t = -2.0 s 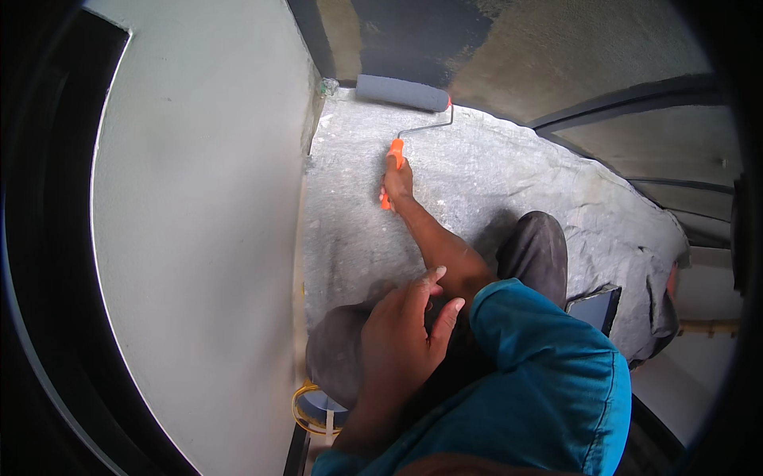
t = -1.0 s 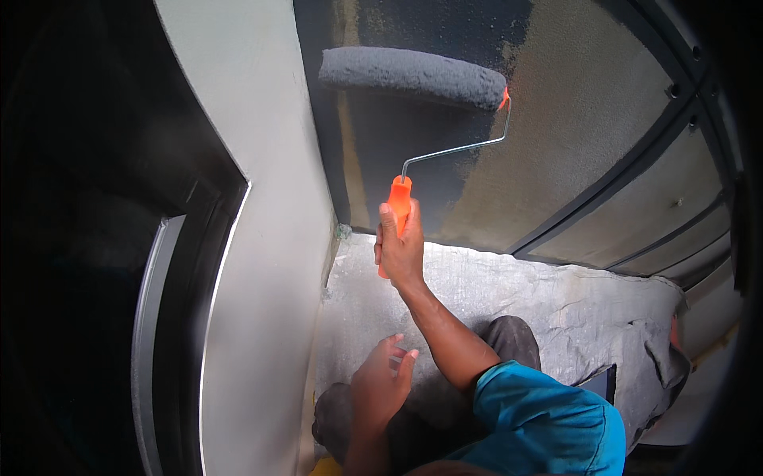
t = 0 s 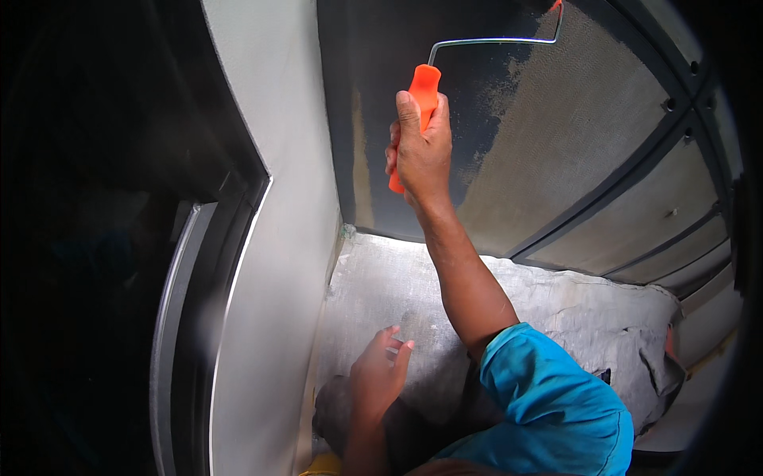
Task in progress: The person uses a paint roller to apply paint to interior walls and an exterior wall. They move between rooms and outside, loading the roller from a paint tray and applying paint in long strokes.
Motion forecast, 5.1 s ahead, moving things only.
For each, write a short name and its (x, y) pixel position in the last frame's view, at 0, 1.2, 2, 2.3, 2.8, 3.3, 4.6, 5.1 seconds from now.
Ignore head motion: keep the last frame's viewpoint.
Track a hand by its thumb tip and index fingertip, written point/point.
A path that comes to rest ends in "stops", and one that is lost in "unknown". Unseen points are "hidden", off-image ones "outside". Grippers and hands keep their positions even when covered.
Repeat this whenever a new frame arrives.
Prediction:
paint roller with orange handle: (433, 57) (390, 249) (384, 262) (383, 264) (390, 236) (406, 151) (433, 266) (429, 276)
left hand: (410, 343)/(396, 330) (445, 398)/(431, 373) (447, 403)/(433, 378) (450, 406)/(437, 380) (447, 402)/(434, 381) (437, 386)/(424, 366) (445, 393)/(434, 371) (449, 396)/(436, 376)
right hand: (402, 98)/(404, 110) (368, 278)/(370, 281) (367, 284)/(367, 292) (367, 283)/(367, 290) (364, 267)/(366, 275) (372, 199)/(377, 203) (419, 289)/(417, 300) (421, 289)/(419, 302)

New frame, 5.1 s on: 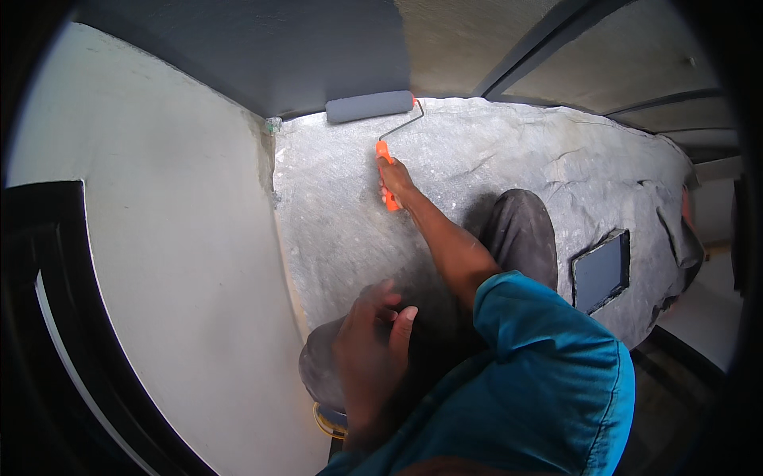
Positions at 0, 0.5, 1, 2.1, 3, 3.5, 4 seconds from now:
paint roller with orange handle: (383, 136) (387, 127) (405, 77) hidden (434, 115) (436, 125) (483, 80)
left hand: (411, 311)/(387, 287) (396, 299)/(377, 275) (372, 274)/(352, 254) (372, 255)/(351, 238) (387, 271)/(364, 252) (387, 274)/(365, 257) (376, 267)/(357, 252)
right hand: (377, 155)/(380, 170) (381, 152)/(385, 167) (389, 129)/(390, 141) outside (427, 148)/(427, 159) (432, 142)/(434, 158) (484, 125)/(468, 133)

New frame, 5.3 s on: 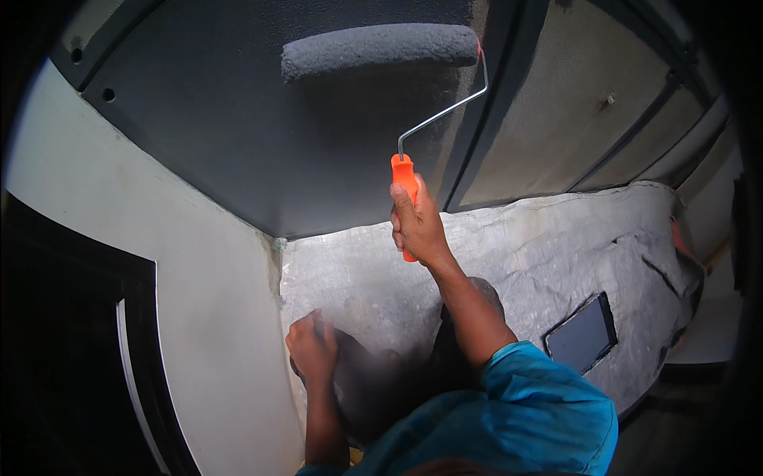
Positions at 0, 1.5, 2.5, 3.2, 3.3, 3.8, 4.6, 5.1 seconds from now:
paint roller with orange handle: (402, 136) (391, 245) (402, 257) (398, 237) (402, 221) (395, 131) (401, 54) (403, 117)
left hand: (328, 322)/(317, 313) (341, 331)/(331, 321) (344, 328)/(334, 319) (342, 329)/(332, 318) (340, 325)/(330, 315) (335, 317)/(325, 306) stops
right hand: (395, 183)/(393, 192) (388, 267)/(389, 278) (405, 272)/(407, 279) (405, 256)/(406, 265) (408, 244)/(406, 253) (412, 163)/(398, 174) (416, 96)/(401, 115) (417, 148)/(402, 163)

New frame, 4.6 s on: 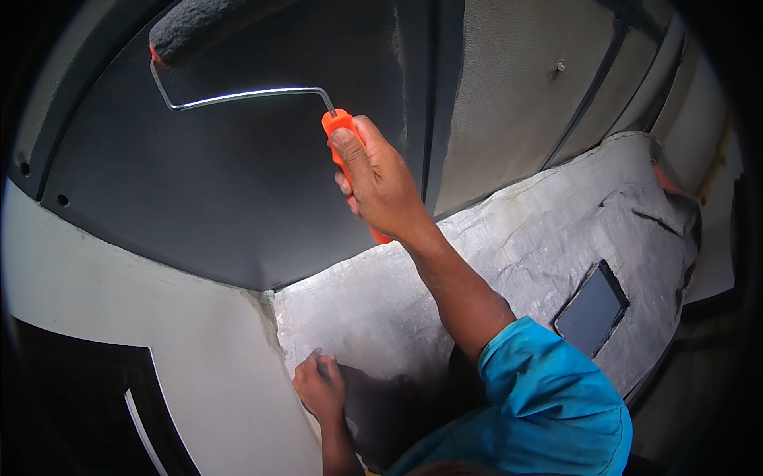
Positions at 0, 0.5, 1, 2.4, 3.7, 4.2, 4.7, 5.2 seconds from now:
paint roller with orange handle: (317, 92) (340, 157) (350, 169) (392, 272) (385, 247) (370, 133) (386, 188) (403, 259)
left hand: (331, 360)/(319, 353) (328, 360)/(316, 353) (327, 365)/(315, 356) (344, 377)/(332, 371) (339, 370)/(327, 362) (335, 366)/(322, 357) (330, 368)/(317, 360) (336, 375)/(325, 369)
right hand: (341, 134)/(335, 156) (362, 187)/(352, 203) (371, 195)/(358, 209) (402, 283)/(404, 296) (399, 267)/(398, 282) (387, 168)/(378, 186) (405, 212)/(398, 231) (414, 274)/(414, 284)

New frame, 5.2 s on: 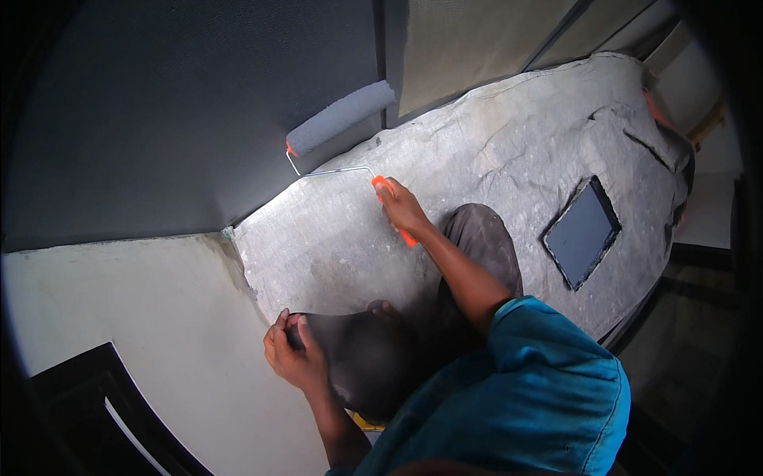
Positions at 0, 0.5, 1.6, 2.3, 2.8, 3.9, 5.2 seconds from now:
paint roller with orange handle: (364, 168) (373, 192) (281, 237) (266, 244) (256, 244) (180, 250) (255, 164)
left hand: (300, 320)/(288, 316) (312, 325)/(296, 318) (383, 387)/(372, 373) (350, 408)/(338, 388) (341, 411)/(324, 384) (366, 389)/(355, 364) (311, 359)/(308, 352)
right hand: (378, 184)/(380, 196) (381, 212)/(389, 215) (282, 255)/(290, 257) (268, 263)/(276, 264) (259, 265)/(266, 266) (192, 294)/(199, 280) (271, 229)/(271, 204)

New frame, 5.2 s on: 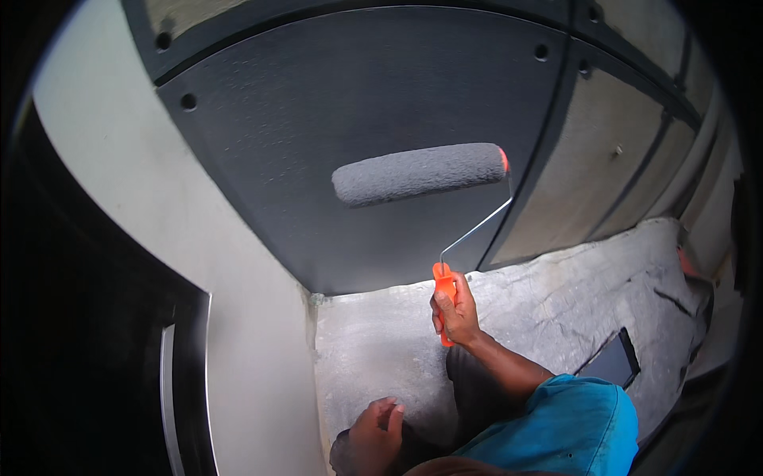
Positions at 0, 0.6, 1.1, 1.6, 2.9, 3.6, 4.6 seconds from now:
paint roller with orange handle: (442, 248) (567, 213) (609, 159) (591, 189) (524, 288) (567, 247) (617, 151)
left hand: (396, 407)/(392, 402) (394, 386)/(387, 383) (464, 371)/(459, 364) (466, 356)/(461, 347) (446, 363)/(442, 356) (447, 357)/(446, 348) (465, 348)/(463, 338)
right hand: (436, 291)/(434, 278) (566, 249)/(555, 235) (613, 186)/(598, 190) (593, 213)/(580, 219) (527, 302)/(523, 308) (574, 267)/(564, 272) (618, 175)/(604, 181)

